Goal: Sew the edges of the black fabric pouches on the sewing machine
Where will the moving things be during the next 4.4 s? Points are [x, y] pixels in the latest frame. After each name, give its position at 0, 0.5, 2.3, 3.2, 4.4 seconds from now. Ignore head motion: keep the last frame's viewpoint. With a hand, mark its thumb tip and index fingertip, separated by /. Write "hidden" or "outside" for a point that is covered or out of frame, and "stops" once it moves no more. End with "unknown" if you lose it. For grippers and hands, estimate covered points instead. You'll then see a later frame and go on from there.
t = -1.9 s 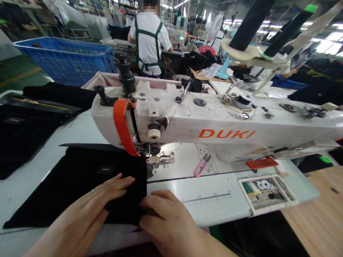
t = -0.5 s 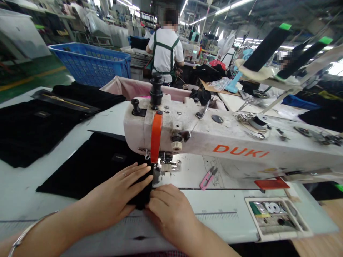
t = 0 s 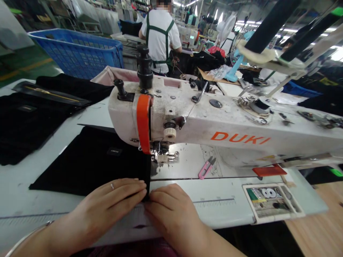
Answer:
black fabric zipper pouch: [99, 163] [100, 163] [101, 128] [89, 193] [113, 207]
left hand: [121, 203]/[146, 197] [131, 202]/[146, 204] [135, 152]/[146, 153] [125, 180]/[145, 169] [131, 168]/[148, 170]
right hand: [146, 208]/[142, 208] [149, 209]/[145, 212] [158, 167]/[154, 167] [164, 160]/[163, 162] [140, 191]/[145, 178]

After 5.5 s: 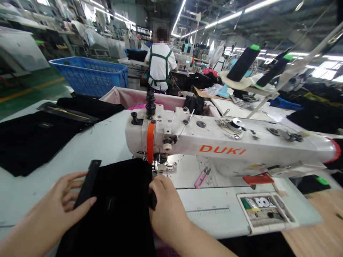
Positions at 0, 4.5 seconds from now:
black fabric zipper pouch: [117, 211] [112, 183]
right hand: [149, 203]/[146, 194] [147, 226]/[140, 223]

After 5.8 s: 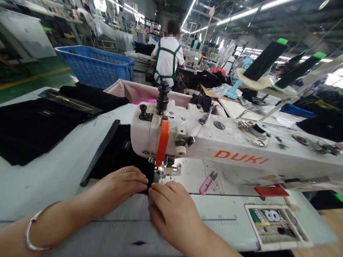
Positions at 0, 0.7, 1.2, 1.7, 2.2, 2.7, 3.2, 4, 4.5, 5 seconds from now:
black fabric zipper pouch: [119, 156] [124, 137] [115, 164] [100, 211] [100, 209] [95, 204] [103, 178] [112, 146] [108, 156] [111, 148]
left hand: [139, 184]/[148, 189] [141, 154]/[149, 159] unknown
right hand: [151, 204]/[146, 194] [155, 184]/[151, 176] [162, 178]/[157, 178] [168, 171]/[162, 173] [156, 189]/[148, 187] [152, 226]/[156, 240] [156, 198]/[149, 190] [165, 174]/[164, 180] [158, 182]/[153, 184] [162, 178]/[154, 178]

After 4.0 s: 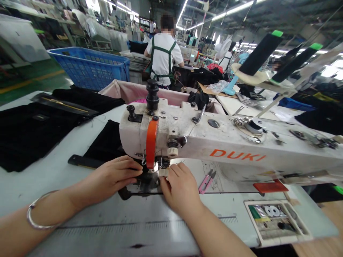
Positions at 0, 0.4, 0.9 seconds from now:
black fabric zipper pouch: [107, 148] [104, 160] [107, 151]
left hand: [137, 178]/[145, 174] [146, 179]/[148, 179] [145, 167]/[149, 168]
right hand: [163, 175]/[163, 180] [156, 183]/[151, 185] [160, 179]/[152, 179]

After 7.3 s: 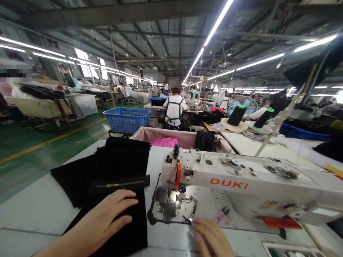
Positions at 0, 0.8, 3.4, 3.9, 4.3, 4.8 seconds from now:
black fabric zipper pouch: [113, 214] [131, 244] [144, 253] [108, 256] [127, 214] [129, 217]
metal swing-away seam guide: [189, 213] [190, 206] stops
left hand: [128, 212]/[134, 197] [144, 215]/[146, 209] unknown
right hand: [189, 240]/[183, 230] [159, 236]/[156, 226] outside unknown

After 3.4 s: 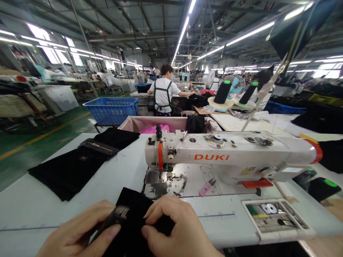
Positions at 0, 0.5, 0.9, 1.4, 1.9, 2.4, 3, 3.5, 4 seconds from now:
black fabric zipper pouch: [131, 228] [98, 237] [119, 200] [122, 201] [124, 199] [123, 196] [124, 195] [125, 195] [126, 197]
metal swing-away seam guide: [180, 186] [180, 186] [180, 186] [180, 186] [180, 186] [180, 186] [172, 184] [172, 177] [172, 177]

